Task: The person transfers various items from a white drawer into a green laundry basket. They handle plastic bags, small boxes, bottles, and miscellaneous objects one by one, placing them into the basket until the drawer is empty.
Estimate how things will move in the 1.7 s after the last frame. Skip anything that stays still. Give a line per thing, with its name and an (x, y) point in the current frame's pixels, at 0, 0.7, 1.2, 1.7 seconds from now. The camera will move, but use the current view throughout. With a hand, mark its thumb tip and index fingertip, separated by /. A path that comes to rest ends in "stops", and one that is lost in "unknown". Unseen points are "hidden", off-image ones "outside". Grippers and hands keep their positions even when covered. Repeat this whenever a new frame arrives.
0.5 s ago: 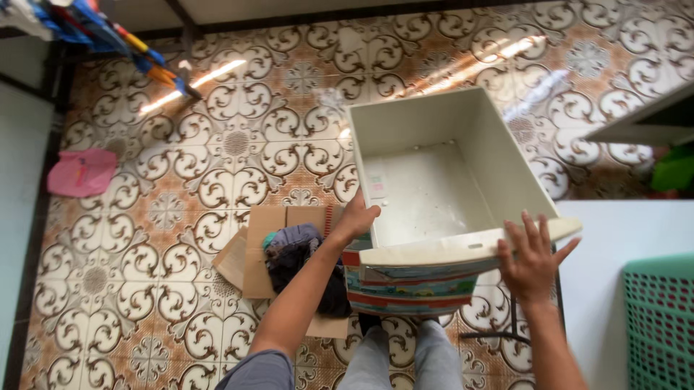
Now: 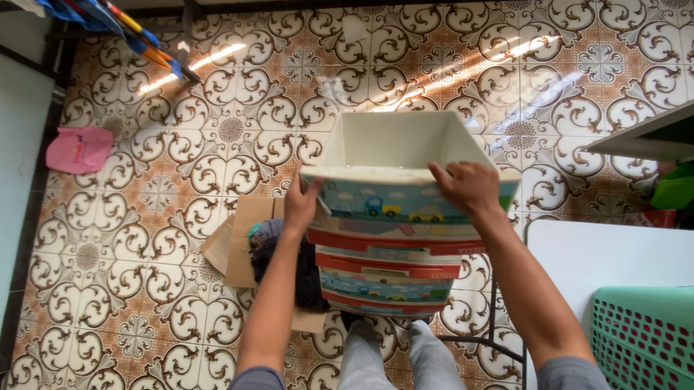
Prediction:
white plastic drawer with cartoon truck front: (403, 180) (394, 167) (394, 160) (391, 162)
left hand: (318, 181)/(300, 166) (330, 137)/(314, 137) (326, 135)/(312, 133) (333, 152)/(308, 129)
right hand: (431, 167)/(451, 185) (412, 130)/(427, 152) (420, 126)/(431, 128) (436, 163)/(450, 149)

